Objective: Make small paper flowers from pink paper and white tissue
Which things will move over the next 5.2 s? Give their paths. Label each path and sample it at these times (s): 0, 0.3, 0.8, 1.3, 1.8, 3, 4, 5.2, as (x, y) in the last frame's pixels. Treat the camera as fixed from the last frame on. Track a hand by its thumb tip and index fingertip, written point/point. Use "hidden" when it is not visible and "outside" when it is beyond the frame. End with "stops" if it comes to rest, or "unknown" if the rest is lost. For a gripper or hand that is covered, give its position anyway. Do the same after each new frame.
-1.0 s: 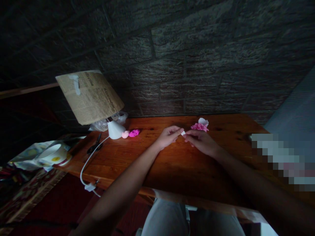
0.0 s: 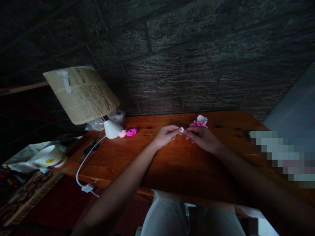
small white tissue petal: (182, 130) (183, 130) (182, 140) (180, 143) stops
larger white tissue piece: hidden hidden (172, 129) (177, 129) (178, 133) (175, 136) (164, 128) (157, 135)
left hand: (184, 130)/(183, 133) (184, 131)/(183, 134) (175, 132)/(176, 128) (176, 133)/(181, 121) (185, 135)/(183, 126) (180, 128)/(178, 128) (164, 123)/(164, 122) (183, 134)/(185, 132)
right hand: (183, 132)/(181, 136) (182, 134)/(180, 137) (183, 140)/(181, 142) (183, 127)/(184, 136) (185, 130)/(183, 130) (182, 131)/(179, 132) (183, 127)/(182, 128) (182, 132)/(181, 133)

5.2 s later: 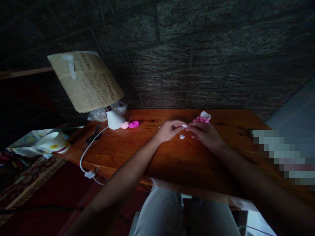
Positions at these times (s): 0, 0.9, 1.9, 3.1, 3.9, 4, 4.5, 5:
left hand: (186, 128)/(188, 127) (186, 130)/(187, 129) (186, 129)/(185, 131) (186, 124)/(181, 134) (186, 122)/(182, 134) (185, 122)/(182, 132) (185, 123)/(180, 134) (186, 124)/(184, 127)

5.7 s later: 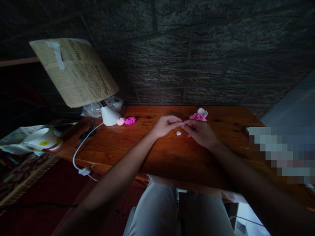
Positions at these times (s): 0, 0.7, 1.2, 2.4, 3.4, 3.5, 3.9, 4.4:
left hand: (184, 125)/(183, 124) (184, 122)/(182, 126) (181, 120)/(183, 118) (182, 122)/(184, 121) (183, 123)/(182, 121) (183, 122)/(182, 120) (185, 127)/(184, 124) (184, 122)/(183, 124)

